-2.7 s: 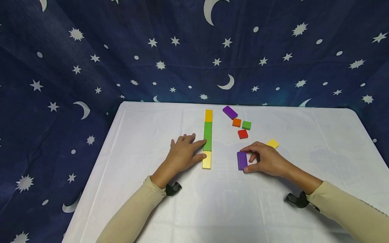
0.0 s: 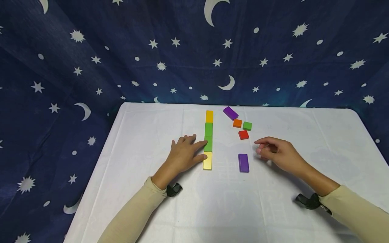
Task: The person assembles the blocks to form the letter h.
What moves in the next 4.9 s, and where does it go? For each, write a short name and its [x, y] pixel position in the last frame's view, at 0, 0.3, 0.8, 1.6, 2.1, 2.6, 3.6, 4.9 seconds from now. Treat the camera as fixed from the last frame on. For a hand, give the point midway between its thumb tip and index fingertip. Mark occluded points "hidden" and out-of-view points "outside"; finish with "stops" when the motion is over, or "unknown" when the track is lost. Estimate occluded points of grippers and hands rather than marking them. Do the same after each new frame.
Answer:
yellow rectangular block: [272, 146] [272, 146] [271, 147] [271, 147] [265, 147] [251, 142] [243, 143] [243, 145]
right hand: [258, 149] [275, 141] [275, 146] [274, 148] [268, 145] [255, 140] [246, 141] [246, 144]

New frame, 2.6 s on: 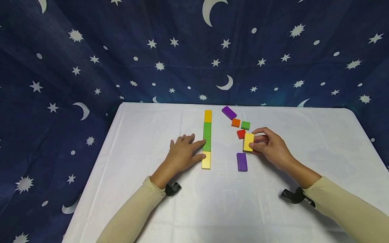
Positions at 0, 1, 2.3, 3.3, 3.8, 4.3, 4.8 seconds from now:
yellow rectangular block: [249, 142] [241, 143] stops
right hand: [253, 140] [244, 141] [244, 143] [245, 154] [246, 154] [246, 154] [246, 142]

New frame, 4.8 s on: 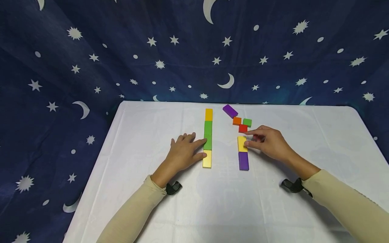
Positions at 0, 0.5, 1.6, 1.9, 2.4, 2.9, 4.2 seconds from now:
purple rectangular block: [230, 111] [230, 111] [230, 111] [230, 111] [229, 112] [223, 119] [220, 122]
right hand: [247, 141] [241, 114] [236, 113] [236, 112] [235, 110] [230, 117] [227, 120]

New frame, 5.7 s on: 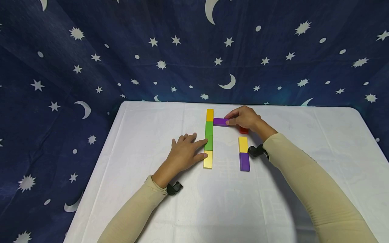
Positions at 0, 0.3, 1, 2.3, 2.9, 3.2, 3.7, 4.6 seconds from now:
right hand: [228, 120] [228, 120] [227, 120] [227, 121] [235, 116] [241, 118] [244, 122] [239, 120]

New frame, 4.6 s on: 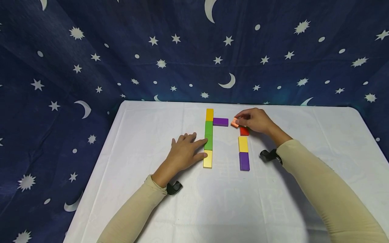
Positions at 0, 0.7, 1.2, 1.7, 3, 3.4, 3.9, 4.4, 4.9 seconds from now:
right hand: [238, 120] [236, 120] [237, 121] [238, 122] [238, 122] [238, 123] [240, 121] [245, 130] [247, 130]

